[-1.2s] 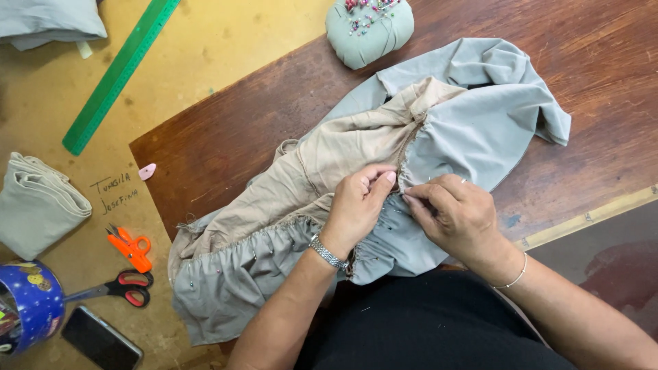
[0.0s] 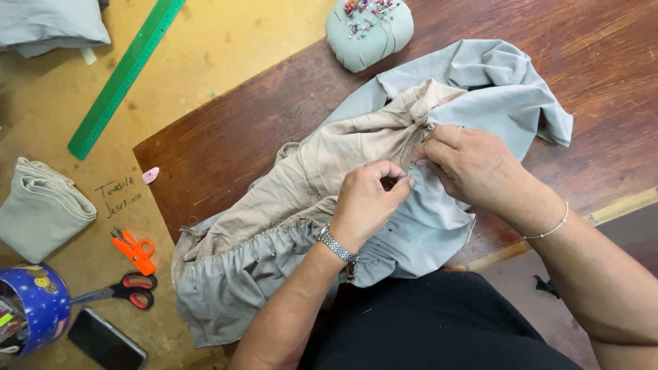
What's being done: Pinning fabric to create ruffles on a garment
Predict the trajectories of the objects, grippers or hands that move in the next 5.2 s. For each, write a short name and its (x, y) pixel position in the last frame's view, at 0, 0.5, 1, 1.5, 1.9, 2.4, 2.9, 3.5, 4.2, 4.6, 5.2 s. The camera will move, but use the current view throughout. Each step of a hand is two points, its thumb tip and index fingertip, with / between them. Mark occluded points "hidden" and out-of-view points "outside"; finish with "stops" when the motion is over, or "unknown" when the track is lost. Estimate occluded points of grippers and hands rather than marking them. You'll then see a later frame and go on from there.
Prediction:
left hand: (412, 180)/(409, 179) (407, 194)/(406, 190) (400, 183)/(403, 175) (413, 207)/(408, 186) (410, 207)/(410, 184) (402, 190)/(404, 187) (400, 188)/(403, 193) stops
right hand: (424, 163)/(427, 158) (427, 157)/(429, 153) (411, 206)/(407, 197) (414, 194)/(410, 186) (407, 186)/(407, 181) (420, 230)/(425, 206) (428, 224)/(426, 218) (426, 223)/(406, 219) (412, 211)/(417, 218) (411, 215)/(419, 229) (418, 213)/(432, 214)

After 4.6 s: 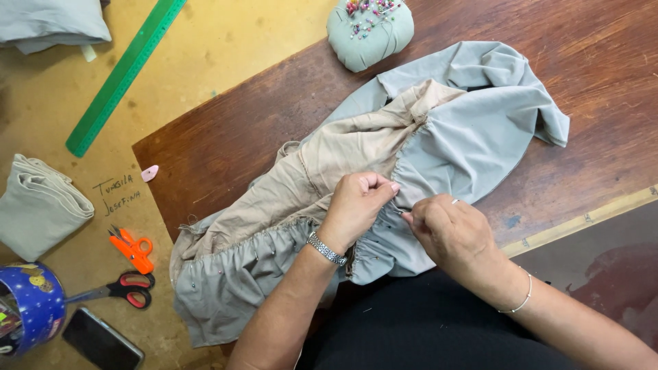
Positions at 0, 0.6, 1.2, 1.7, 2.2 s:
left hand: (394, 191)/(396, 193) (397, 189)/(399, 189) (398, 189)/(405, 186) (402, 192)/(408, 186) (401, 196)/(402, 186)
right hand: (411, 212)/(419, 226) (417, 210)/(431, 212) (415, 204)/(424, 197) (412, 200)/(429, 204) (415, 208)/(438, 210)

